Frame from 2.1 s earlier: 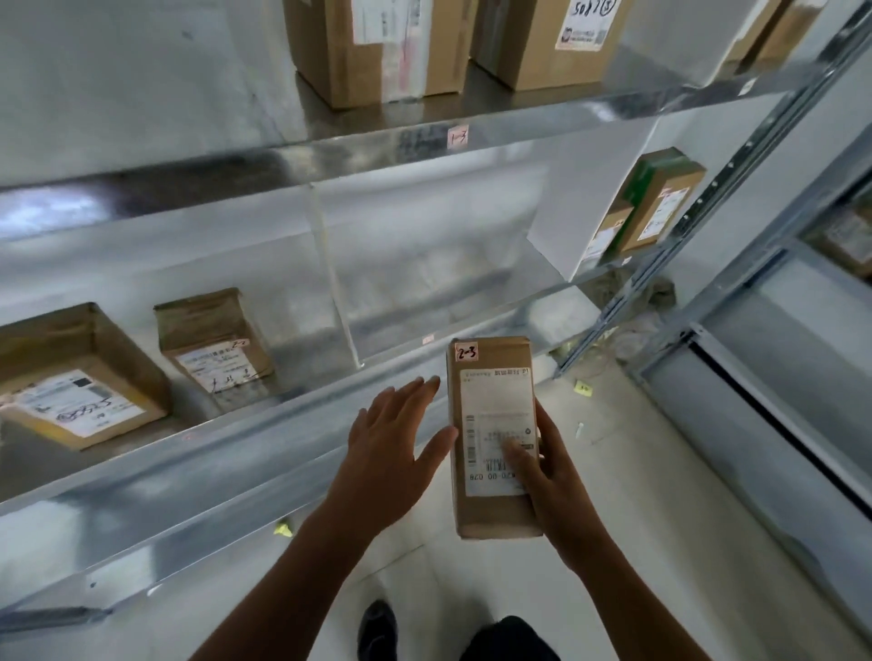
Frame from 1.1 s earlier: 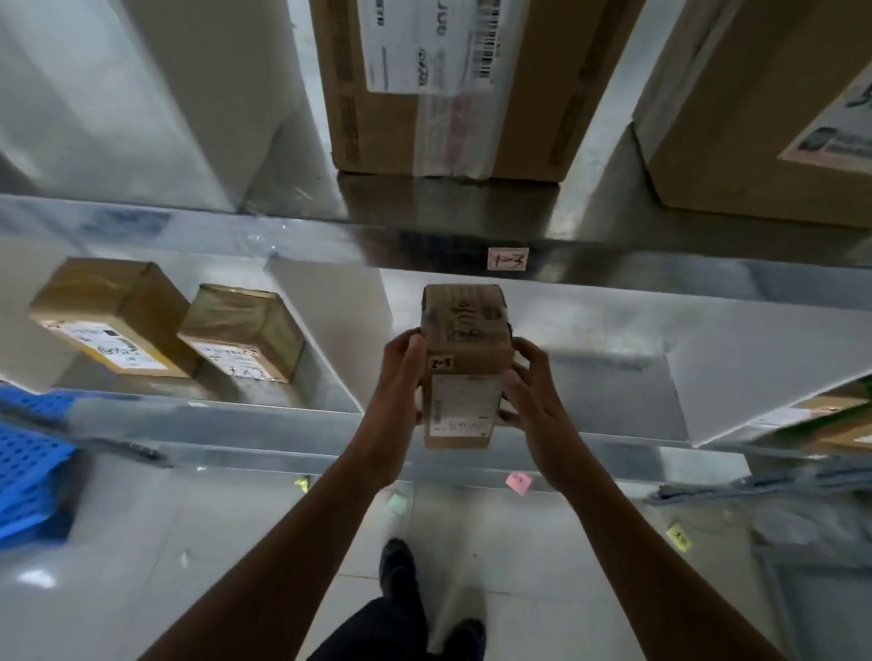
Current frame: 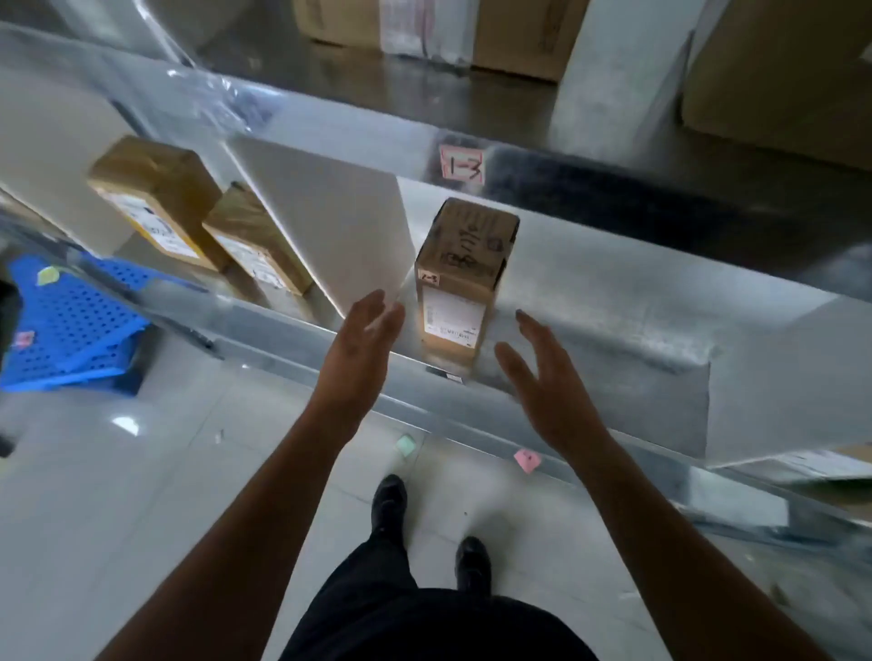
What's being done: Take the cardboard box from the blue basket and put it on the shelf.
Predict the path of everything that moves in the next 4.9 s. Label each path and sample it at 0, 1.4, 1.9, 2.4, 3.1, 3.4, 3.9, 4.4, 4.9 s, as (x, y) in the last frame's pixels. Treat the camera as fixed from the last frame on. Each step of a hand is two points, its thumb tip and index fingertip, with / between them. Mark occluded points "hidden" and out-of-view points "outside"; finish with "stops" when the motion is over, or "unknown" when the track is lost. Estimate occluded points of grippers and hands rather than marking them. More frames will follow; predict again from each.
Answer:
left hand: (400, 301)/(400, 294) outside outside outside outside outside outside outside outside
right hand: (501, 344)/(516, 313) outside outside outside outside outside outside outside outside

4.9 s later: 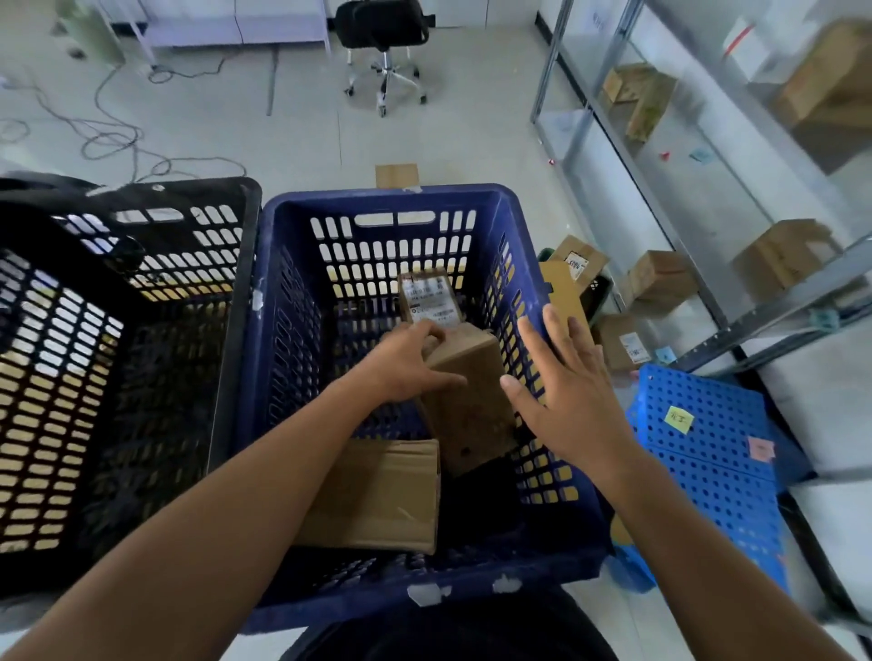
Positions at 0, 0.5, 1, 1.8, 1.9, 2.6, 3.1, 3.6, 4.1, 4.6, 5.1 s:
medium cardboard box labeled 1-2: (467, 395) (460, 330) (463, 409) (408, 537) (415, 557) outside outside hidden hidden hidden hidden
left hand: (468, 383)/(445, 339) (475, 385)/(438, 269) (436, 440)/(376, 377) outside/(282, 572) outside/(278, 600) outside outside unknown
right hand: (509, 374)/(524, 315) (521, 354)/(507, 295) (541, 447)/(517, 382) outside/(466, 552) outside/(451, 616) outside unknown

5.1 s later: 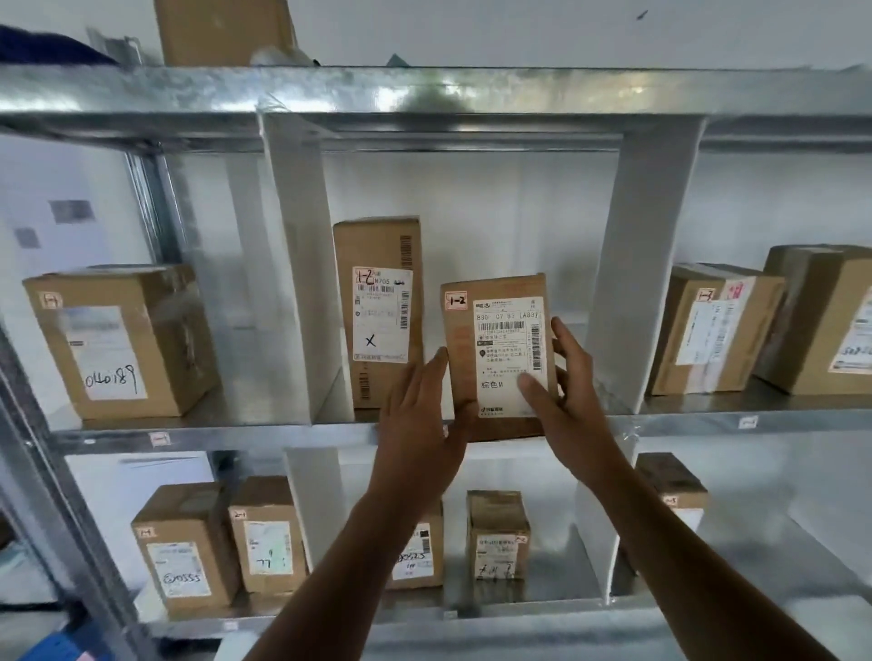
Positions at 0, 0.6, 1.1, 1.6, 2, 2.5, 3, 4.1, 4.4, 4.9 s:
medium cardboard box labeled 1-2: (499, 357) (484, 341) (479, 349) stops
left hand: (479, 401)/(451, 353) (484, 381)/(460, 334) (434, 251)/(409, 208) (417, 261)/(391, 204) (421, 301)/(394, 240) outside/(218, 625) outside unknown
right hand: (518, 373)/(547, 323) (506, 357)/(541, 310) (478, 308)/(478, 269) (473, 327)/(473, 289) (465, 337)/(467, 293) (313, 616)/(307, 555) outside unknown

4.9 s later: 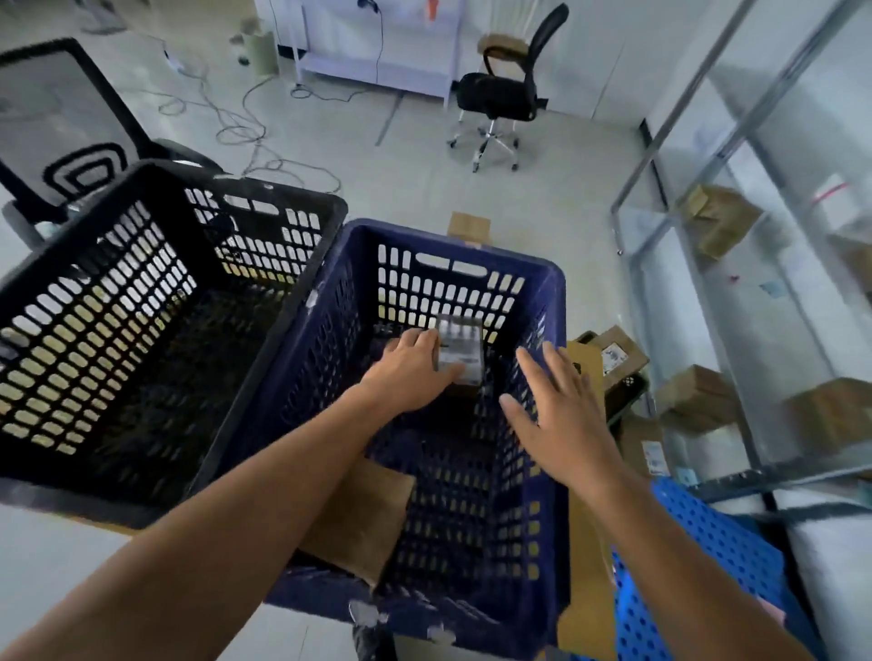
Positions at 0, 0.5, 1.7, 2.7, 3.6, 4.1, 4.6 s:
small cardboard box labeled 1-1: (459, 352) (458, 354) (487, 376) (450, 485) hidden hidden hidden
left hand: (463, 364)/(432, 329) (459, 351)/(426, 341) (490, 391)/(467, 352) (393, 502)/(413, 392) unknown
right hand: (507, 392)/(524, 342) (500, 380)/(518, 338) (505, 380)/(531, 333) (432, 563)/(499, 494) unknown

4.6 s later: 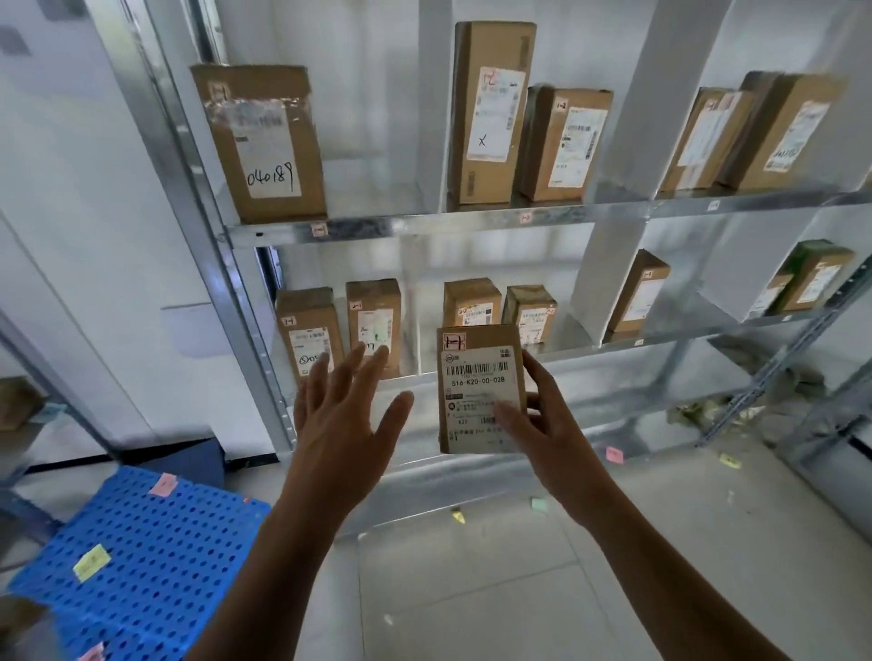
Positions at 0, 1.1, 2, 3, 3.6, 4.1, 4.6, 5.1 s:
small cardboard box labeled 1-1: (481, 388) (378, 189) (374, 181) stops
left hand: (404, 393)/(379, 345) (372, 184)/(362, 160) (296, 89)/(273, 59) (277, 542)/(217, 552) unknown
right hand: (494, 403)/(510, 354) (382, 169)/(393, 143) (344, 167)/(362, 119) (314, 505)/(282, 483) outside unknown

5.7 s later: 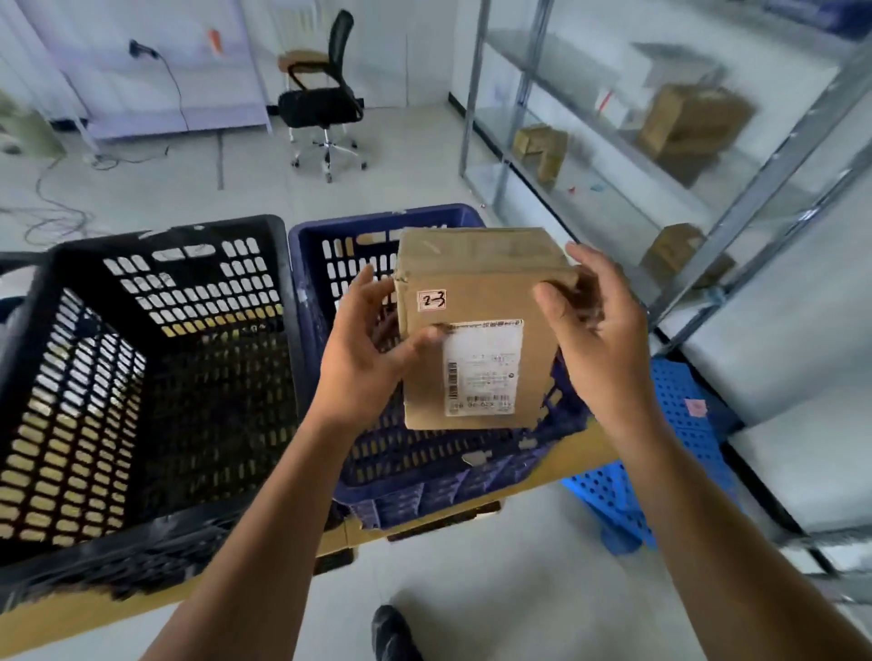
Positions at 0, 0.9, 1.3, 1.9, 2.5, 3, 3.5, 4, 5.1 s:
wide cardboard box labeled 2-3: (480, 331) outside outside hidden hidden hidden hidden hidden hidden
left hand: (438, 334)/(393, 280) outside/(628, 594) outside unknown
right hand: (538, 291)/(560, 252) outside outside unknown

